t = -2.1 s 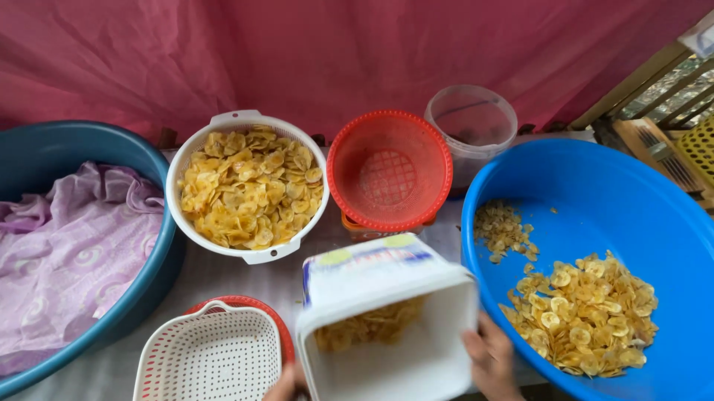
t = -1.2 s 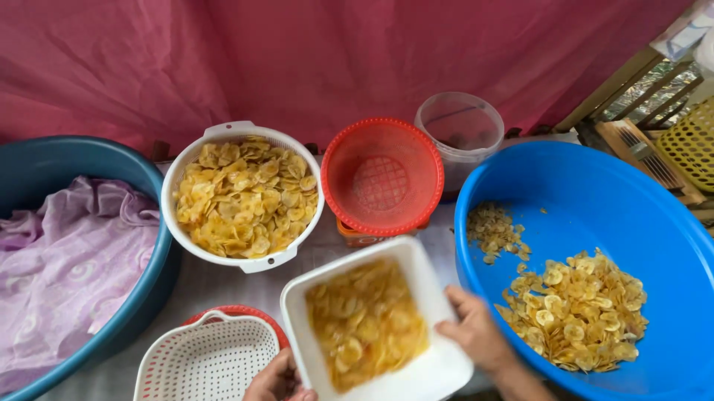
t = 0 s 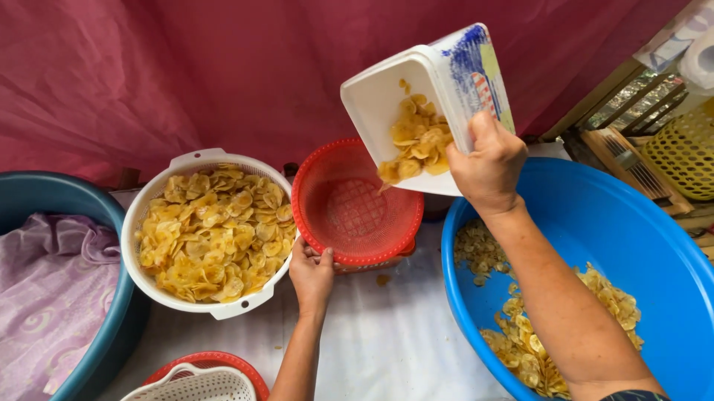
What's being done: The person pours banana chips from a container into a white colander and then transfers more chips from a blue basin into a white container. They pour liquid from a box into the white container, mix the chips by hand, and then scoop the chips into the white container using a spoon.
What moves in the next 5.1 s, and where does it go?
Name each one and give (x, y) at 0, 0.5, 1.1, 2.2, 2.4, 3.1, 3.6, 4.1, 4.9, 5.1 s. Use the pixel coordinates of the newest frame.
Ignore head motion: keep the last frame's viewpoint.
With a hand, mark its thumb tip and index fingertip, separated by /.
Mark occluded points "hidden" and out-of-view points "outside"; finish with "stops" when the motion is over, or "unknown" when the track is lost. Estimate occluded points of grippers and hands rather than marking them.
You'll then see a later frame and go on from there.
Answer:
white square plastic tub: (427, 111) (403, 113) (386, 131) (388, 135) (403, 125) (365, 317) (343, 356) (353, 339) stops
batch of syrup-coated banana chips: (417, 143) (364, 212) stops
left hand: (330, 249)/(311, 231) (331, 250)/(313, 232) (330, 257)/(310, 239) (331, 254)/(325, 256) (330, 255)/(325, 258) (305, 357)/(297, 340) (292, 385)/(283, 381) (498, 330)/(489, 306) (522, 387)/(529, 325) (523, 389)/(531, 326)
right hand: (458, 137)/(474, 136) (417, 162)/(424, 163) (405, 181)/(411, 189) (416, 185)/(422, 194) (428, 172)/(439, 173) (424, 311)/(426, 301) (531, 326)/(538, 303) (554, 360)/(557, 327) (552, 397)/(559, 338) (546, 393)/(553, 338)

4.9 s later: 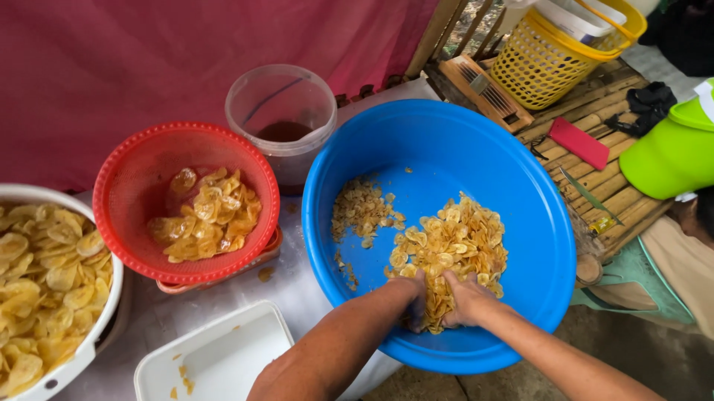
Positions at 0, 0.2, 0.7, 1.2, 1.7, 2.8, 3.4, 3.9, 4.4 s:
white square plastic tub: (218, 362) (218, 362) (218, 362) (218, 362) (218, 362) outside (239, 350) (253, 334) (251, 332)
white plastic spoon: hidden hidden hidden hidden hidden hidden hidden (292, 132) (272, 115)
handful of banana chips: (436, 301) (435, 298) (435, 292) (446, 267) (379, 236) (261, 345) stops
left hand: (417, 332)/(417, 266) (418, 333)/(419, 266) (430, 322)/(427, 267) (443, 312)/(439, 255) (364, 337)/(343, 250) outside outside/(166, 398) (199, 390)/(187, 383) (198, 387)/(185, 377)
right hand: (443, 330)/(443, 270) (438, 329)/(438, 272) (442, 312)/(440, 274) (459, 297)/(449, 255) (373, 318)/(349, 258) outside/(221, 388) (301, 133)/(295, 131) (303, 124)/(288, 125) (307, 109)/(314, 104)

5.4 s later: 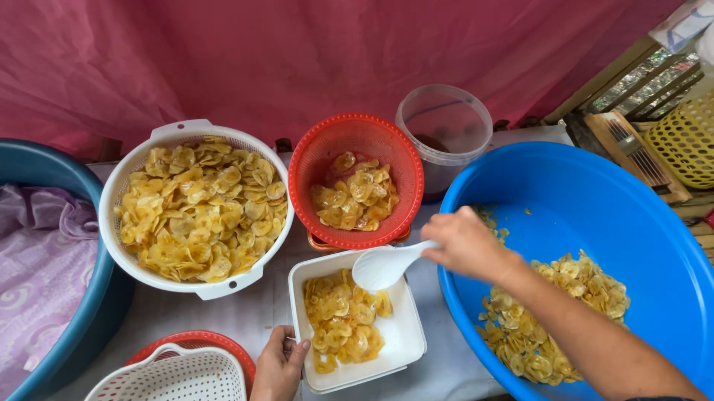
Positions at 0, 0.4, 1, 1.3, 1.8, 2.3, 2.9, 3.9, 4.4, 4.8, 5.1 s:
white square plastic tub: (356, 320) (359, 313) (357, 311) (357, 307) (352, 311) (358, 318) (364, 315) (360, 345) (350, 339) (353, 345) (373, 352)
white plastic spoon: (388, 264) (464, 116) (449, 124) (440, 129) (455, 126) (389, 253) (458, 128) (470, 157) stops
handful of banana chips: (344, 317) (344, 317) (344, 317) (344, 317) (344, 317) (344, 317) (344, 317) (340, 340) (337, 325) (341, 326) (355, 319)
left hand: (306, 343)/(300, 336) (308, 342)/(302, 336) (306, 347)/(297, 342) (305, 342)/(297, 336) (302, 343)/(294, 337) (309, 340)/(303, 333) (313, 342)/(307, 337) (304, 374)/(299, 370) (293, 373)/(289, 369) (297, 377)/(294, 370) outside/(295, 388)
right hand: (426, 254)/(430, 245) (502, 124)/(509, 118) (447, 156)/(448, 145) (464, 133)/(472, 125) (489, 136)/(497, 139) (421, 241)/(424, 233) (506, 139)/(513, 135) (422, 342)/(415, 347) (409, 324)/(411, 336) (412, 331)/(417, 344) (449, 369)/(443, 363)

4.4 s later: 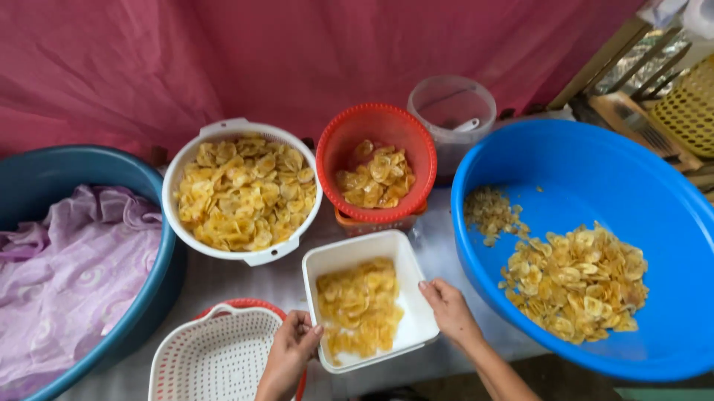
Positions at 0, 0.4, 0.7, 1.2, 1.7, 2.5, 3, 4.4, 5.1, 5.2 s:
white square plastic tub: (370, 300) (373, 307) (391, 308) (389, 319) (377, 324) (393, 317) (389, 314) (380, 313) (382, 327) (375, 319)
handful of banana chips: (359, 307) (362, 308) (376, 299) (375, 307) (365, 305) (375, 299) (374, 293) (371, 308) (369, 317) (364, 311)
left hand: (321, 330)/(318, 327) (325, 337)/(321, 332) (331, 356)/(323, 345) (333, 360)/(327, 349) (325, 359)/(320, 351) (337, 359)/(330, 354) (336, 356)/(331, 348) (332, 351)/(327, 349) (331, 375)/(324, 366) (329, 355)/(325, 354)
right hand: (424, 287)/(427, 299) (428, 294)/(433, 307) (462, 320)/(457, 317) (446, 312)/(449, 318) (442, 310)/(445, 316) (460, 311)/(461, 318) (454, 307)/(455, 313) (443, 303)/(444, 313) (446, 319)/(445, 325) (431, 307)/(433, 319)

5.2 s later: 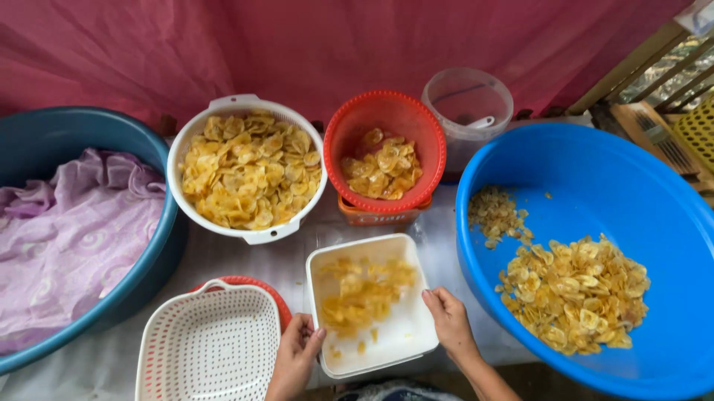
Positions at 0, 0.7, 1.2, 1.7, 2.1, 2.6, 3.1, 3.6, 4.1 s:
left hand: (323, 336)/(319, 334) (319, 341)/(313, 336) (325, 340)/(319, 334) (321, 334)/(316, 330) (317, 323)/(313, 322) (319, 317)/(316, 316) (320, 319)/(316, 317) (320, 320)/(316, 319) (316, 325)/(312, 324)
right hand: (429, 300)/(430, 311) (435, 297)/(434, 306) (441, 298)/(441, 308) (437, 294)/(438, 304) (419, 286)/(424, 302) (423, 284)/(422, 297) (423, 283)/(425, 296) (423, 283)/(423, 295) (419, 290)/(419, 303)

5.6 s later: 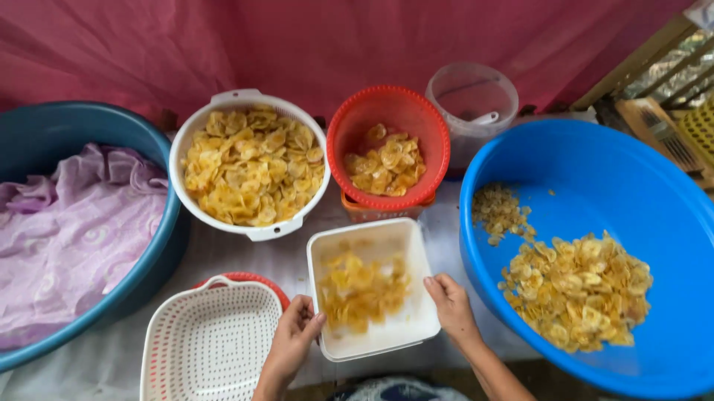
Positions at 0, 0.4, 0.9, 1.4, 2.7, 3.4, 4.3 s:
white square plastic tub: (373, 288) (386, 305) (395, 307) (389, 304) (367, 284) (390, 303) (383, 291)
handful of banana chips: (363, 290) (370, 300) (370, 300) (373, 296) (362, 288) (378, 292) (375, 284)
left hand: (324, 326)/(318, 325) (325, 354)/(319, 346) (331, 355)/(321, 349) (322, 351)/(318, 346) (315, 312)/(311, 310) (325, 347)/(317, 338) (330, 323)/(325, 318)
right hand: (429, 288)/(433, 302) (451, 304)/(452, 309) (453, 299)/(453, 303) (458, 308)/(459, 313) (422, 274)/(427, 289) (461, 317)/(459, 318) (448, 284)/(451, 300)

